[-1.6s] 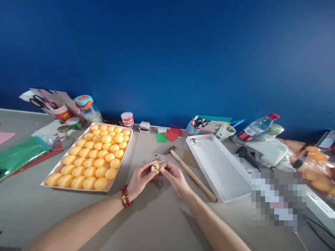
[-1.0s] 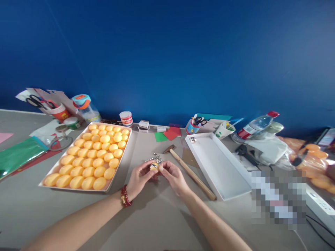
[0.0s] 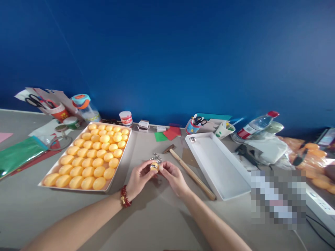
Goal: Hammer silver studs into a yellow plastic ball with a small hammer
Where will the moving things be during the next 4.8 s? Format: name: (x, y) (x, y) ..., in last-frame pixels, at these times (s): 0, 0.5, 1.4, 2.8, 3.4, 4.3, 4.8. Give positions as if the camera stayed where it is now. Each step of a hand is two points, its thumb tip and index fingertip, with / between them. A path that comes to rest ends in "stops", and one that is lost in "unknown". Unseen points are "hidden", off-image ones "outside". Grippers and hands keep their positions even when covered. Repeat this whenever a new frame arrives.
yellow plastic ball with silver studs: (154, 167) (154, 166) (154, 166) (144, 158) stops
small wooden-handled hammer: (189, 171) (189, 171) (189, 171) (172, 169) stops
left hand: (156, 170)/(157, 162) (156, 170)/(157, 162) (154, 167)/(156, 161) (146, 158)/(146, 154) stops
right hand: (161, 167)/(160, 170) (161, 167)/(160, 170) (167, 162)/(165, 160) (170, 170)/(168, 169) stops

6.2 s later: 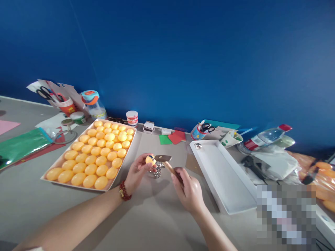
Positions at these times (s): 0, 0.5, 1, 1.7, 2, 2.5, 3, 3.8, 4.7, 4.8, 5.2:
yellow plastic ball with silver studs: (150, 160) (150, 161) (149, 160) (148, 162) (147, 164) (148, 166) (149, 169) (151, 171) (158, 180) (158, 178) (160, 177)
small wooden-handled hammer: (177, 176) (176, 177) (176, 176) (194, 179) stops
left hand: (151, 163)/(152, 156) (151, 163)/(152, 156) (152, 163)/(153, 155) (150, 164)/(152, 157) (153, 166)/(153, 161) (153, 166)/(154, 165) (155, 170)/(156, 168) (156, 172)/(157, 171) (162, 190)/(163, 167) (160, 183)/(162, 168) (160, 182)/(160, 168)
right hand: (174, 176)/(173, 174) (173, 176)/(172, 175) (174, 176)/(172, 175) (184, 165)/(184, 162) (184, 166)/(184, 163) (185, 166)/(184, 164) (185, 166)/(184, 164) (184, 166)/(183, 165) (160, 185)/(158, 173) (163, 183)/(158, 173) (162, 184)/(160, 171)

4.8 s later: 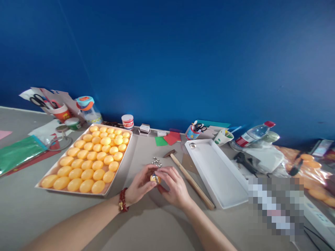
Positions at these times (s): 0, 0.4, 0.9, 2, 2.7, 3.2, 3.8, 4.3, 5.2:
left hand: (156, 183)/(158, 168) (157, 182)/(157, 168) (157, 182)/(157, 167) (154, 176)/(158, 171) (155, 176)/(159, 168) (155, 179)/(160, 169) (154, 173)/(160, 168) (156, 179)/(159, 169) (155, 181)/(158, 170)

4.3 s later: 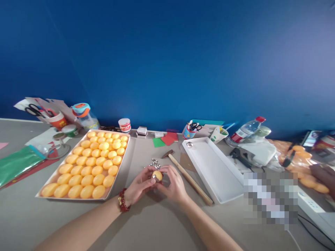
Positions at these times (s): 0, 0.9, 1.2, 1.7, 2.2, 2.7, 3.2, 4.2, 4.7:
yellow plastic ball with silver studs: (157, 176) (154, 177) (156, 178) (155, 178) (154, 179) (154, 180) (154, 180) (154, 179) (145, 168)
left hand: (155, 180)/(157, 170) (154, 182)/(156, 172) (154, 180)/(159, 171) (157, 184)/(157, 169) (157, 185)/(157, 173) (158, 186)/(158, 174) (154, 180)/(158, 175) (150, 174)/(158, 174) (145, 166)/(149, 164)
right hand: (156, 183)/(158, 174) (158, 183)/(157, 174) (158, 184)/(158, 169) (158, 184)/(154, 173) (157, 184)/(155, 174) (157, 185)/(155, 175) (157, 185)/(155, 176) (156, 186)/(154, 172) (162, 175)/(158, 175)

